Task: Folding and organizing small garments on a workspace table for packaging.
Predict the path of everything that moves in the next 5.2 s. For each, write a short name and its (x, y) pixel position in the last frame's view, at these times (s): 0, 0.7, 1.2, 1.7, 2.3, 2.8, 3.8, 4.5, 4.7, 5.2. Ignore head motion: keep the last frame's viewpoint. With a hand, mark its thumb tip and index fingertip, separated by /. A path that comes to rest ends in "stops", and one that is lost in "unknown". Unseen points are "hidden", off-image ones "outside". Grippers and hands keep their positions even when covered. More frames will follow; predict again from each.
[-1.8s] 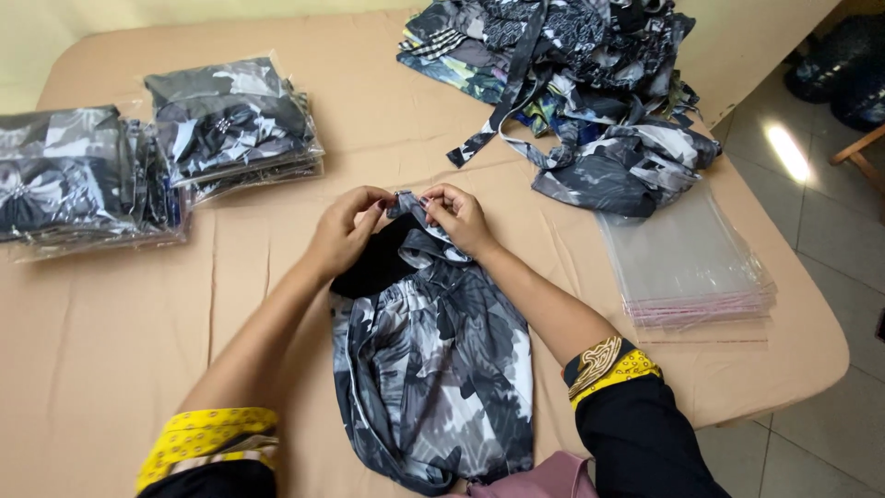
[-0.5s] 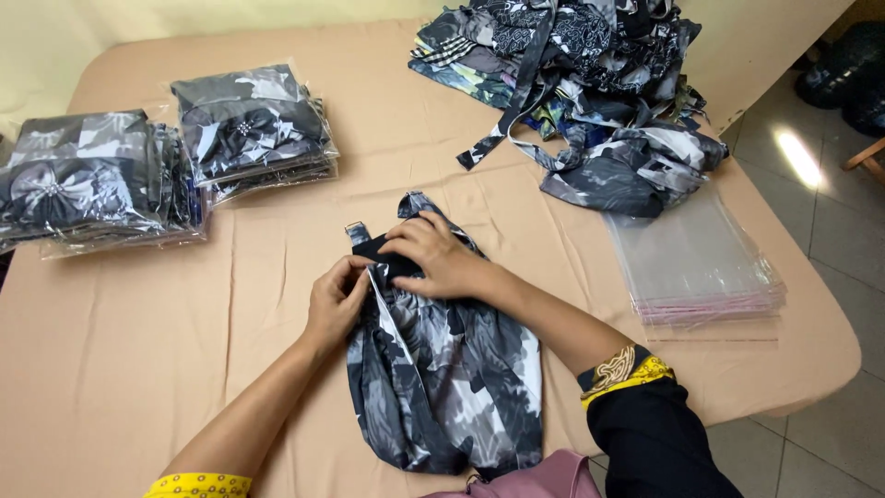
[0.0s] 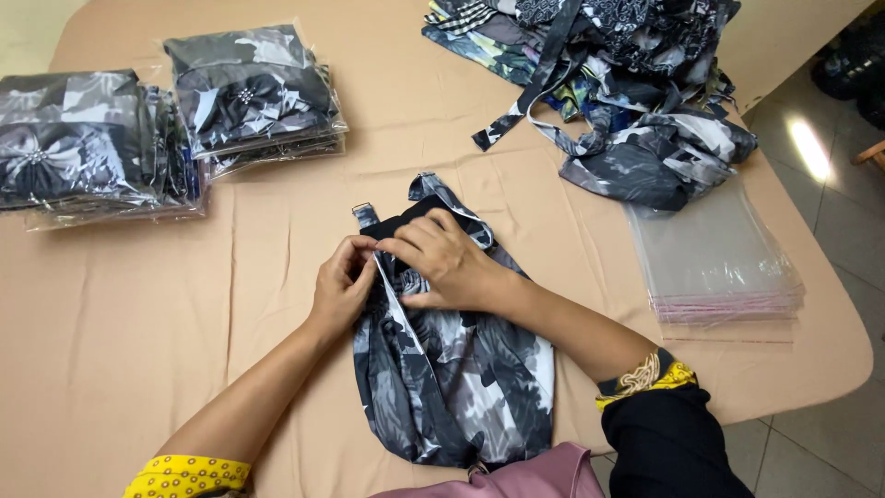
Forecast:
left hand: (374, 260)/(380, 246) (385, 270)/(392, 263) (390, 273)/(393, 263) (403, 296)/(400, 291) (407, 302)/(400, 298) (359, 250)/(371, 218) (397, 270)/(384, 260) (355, 213)/(351, 208) (353, 204)/(350, 201) (358, 204)/(361, 199)
right hand: (405, 301)/(383, 243) (467, 163)/(467, 154) (403, 256)/(411, 265) (440, 197)/(433, 194) (511, 134)/(508, 119) (418, 259)/(404, 258) (402, 245)/(392, 236) (384, 191)/(379, 187) (382, 194)/(378, 189) (374, 209)/(373, 204)

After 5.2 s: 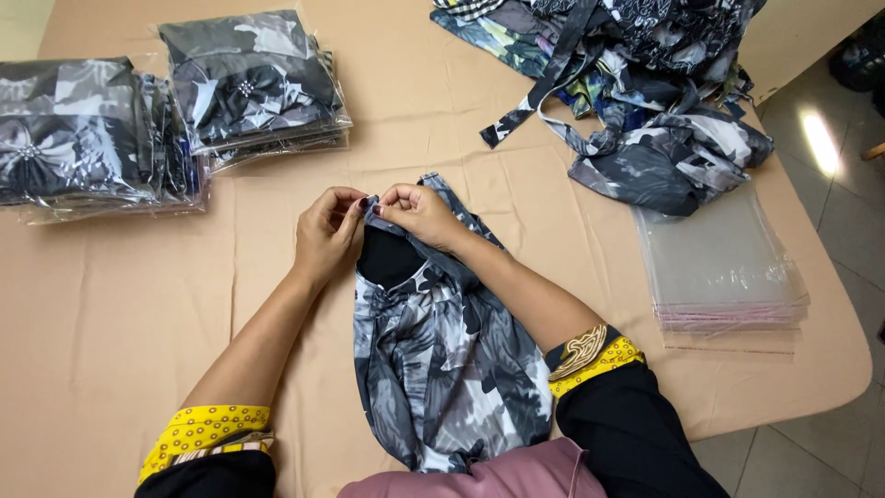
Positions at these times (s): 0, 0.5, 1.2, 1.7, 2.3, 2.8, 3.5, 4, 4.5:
left hand: (361, 204)/(365, 199) (373, 216)/(370, 203) (376, 225)/(376, 201) (377, 230)/(380, 193) (371, 219)/(368, 189) (371, 220)/(369, 194) (377, 226)/(373, 196) (370, 218)/(364, 189) (368, 215)/(367, 194)
right hand: (378, 210)/(377, 204) (382, 202)/(378, 180) (387, 199)/(385, 190) (407, 173)/(404, 172) (396, 199)/(390, 183) (388, 207)/(387, 191) (397, 190)/(390, 181) (384, 220)/(384, 202) (391, 218)/(387, 204)

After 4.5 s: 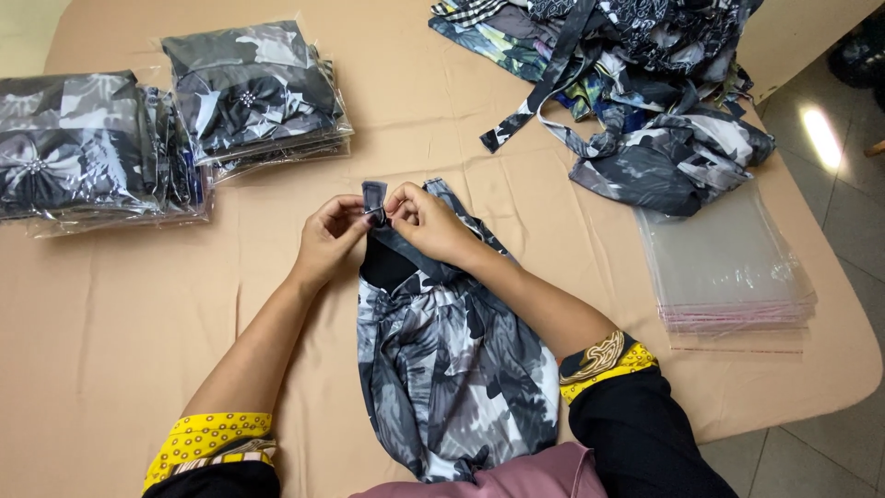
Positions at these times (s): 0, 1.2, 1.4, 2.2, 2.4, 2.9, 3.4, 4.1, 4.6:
left hand: (371, 222)/(370, 201) (376, 224)/(374, 212) (382, 230)/(378, 213) (378, 223)/(379, 211) (376, 223)/(379, 210) (380, 227)/(377, 220) stops
right hand: (394, 224)/(390, 210) (386, 211)/(385, 207) (387, 209)/(386, 205) (394, 201)/(389, 199) (395, 201)/(393, 192) (388, 204)/(386, 192) (385, 212)/(381, 199) (384, 222)/(378, 217) (389, 214)/(381, 206)

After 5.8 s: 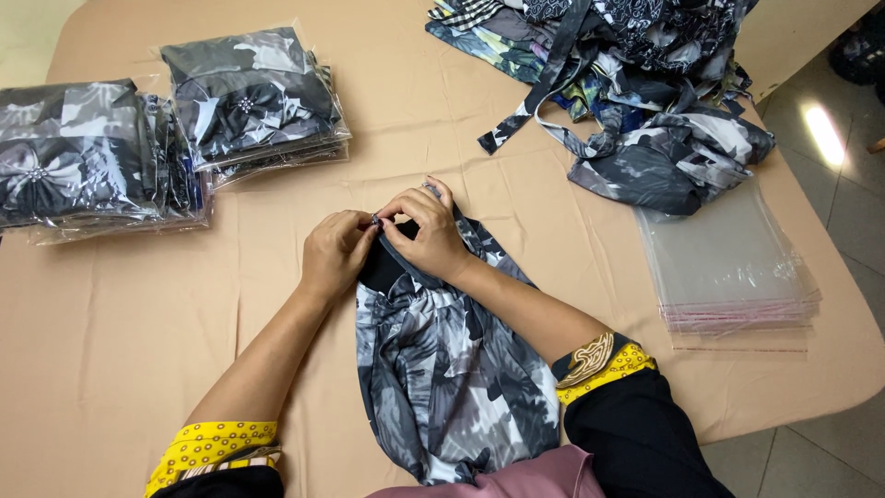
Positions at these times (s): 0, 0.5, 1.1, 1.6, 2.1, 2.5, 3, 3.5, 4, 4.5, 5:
left hand: (376, 230)/(371, 225) (376, 230)/(372, 225) (374, 232)/(372, 226) (375, 231)/(372, 226) (372, 232)/(376, 222) (374, 231)/(375, 222) (377, 235)/(379, 226) (380, 240)/(383, 234) (377, 236)/(381, 229) (356, 216)/(344, 180) (361, 216)/(358, 189)
right hand: (381, 221)/(380, 217) (382, 222)/(384, 212) (381, 225)/(378, 212) (381, 227)/(377, 212) (386, 220)/(385, 214) (386, 216)/(384, 212) (392, 206)/(388, 203) (390, 210)/(386, 192) (396, 206)/(391, 176) (394, 197)/(392, 172) (394, 197)/(385, 185)

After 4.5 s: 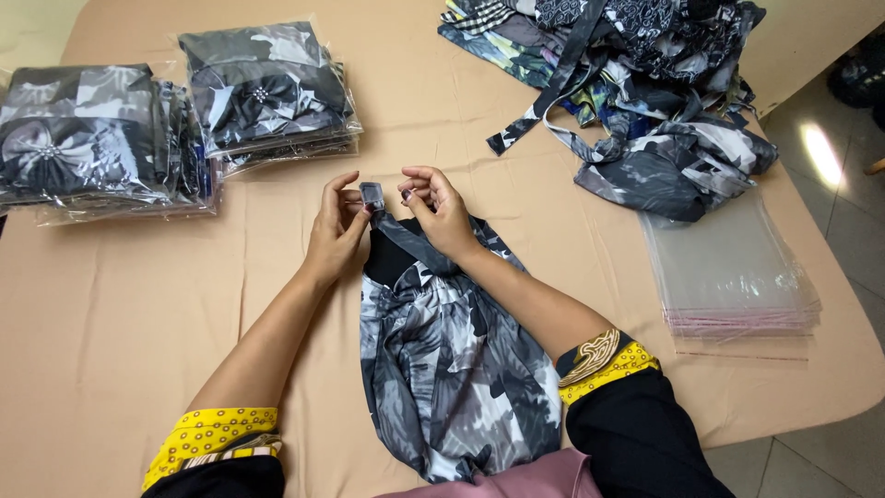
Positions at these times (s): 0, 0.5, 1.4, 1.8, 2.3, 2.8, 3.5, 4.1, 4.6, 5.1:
grey camouflage romper with straps: (449, 324) (448, 323) (454, 321) (461, 331) (462, 323) (453, 320) (459, 330) (456, 330) (447, 298) (449, 297)
left hand: (366, 210)/(355, 174) (371, 211)/(369, 184) (394, 236)/(396, 220) (376, 243)/(394, 223) (404, 241)/(409, 233) (302, 212)/(294, 189) (374, 302)/(387, 280) (372, 299)/(368, 289) (375, 264)/(371, 251) (374, 264)/(370, 254)
right hand: (405, 193)/(404, 169) (404, 194)/(396, 181) (415, 167)/(402, 168) (458, 185)/(442, 176) (489, 251)/(481, 248) (468, 253)/(491, 240) (481, 260)/(471, 247) (488, 277)/(491, 262) (472, 238)/(475, 215) (472, 235)/(477, 207)

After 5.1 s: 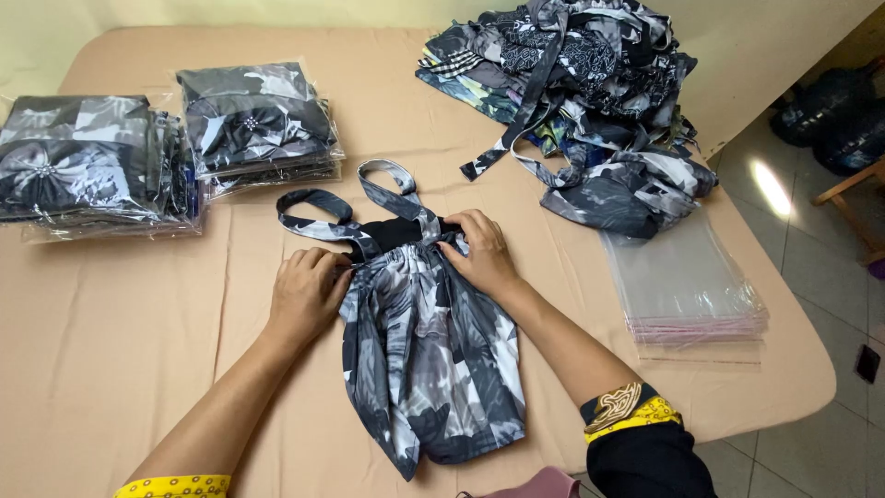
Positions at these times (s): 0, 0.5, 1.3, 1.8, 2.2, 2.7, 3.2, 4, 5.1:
grey camouflage romper with straps: (420, 304) (418, 301) (421, 303) (424, 302) (429, 303) (421, 291) (426, 171) (423, 302) (418, 284)
left hand: (350, 274)/(346, 265) (349, 272)/(347, 264) (349, 275)/(324, 273) (349, 255)/(351, 259) (388, 269)/(380, 274) (390, 236)/(393, 241) (382, 227)/(381, 210) (329, 270)/(338, 257) (271, 228)/(257, 209)
right hand: (441, 247)/(445, 221) (440, 245)/(445, 218) (441, 244)/(445, 220) (443, 244)/(446, 223) (447, 239)/(452, 219) (394, 329)/(433, 312) (507, 195)/(467, 175) (470, 252)/(456, 225) (478, 234)/(477, 210)

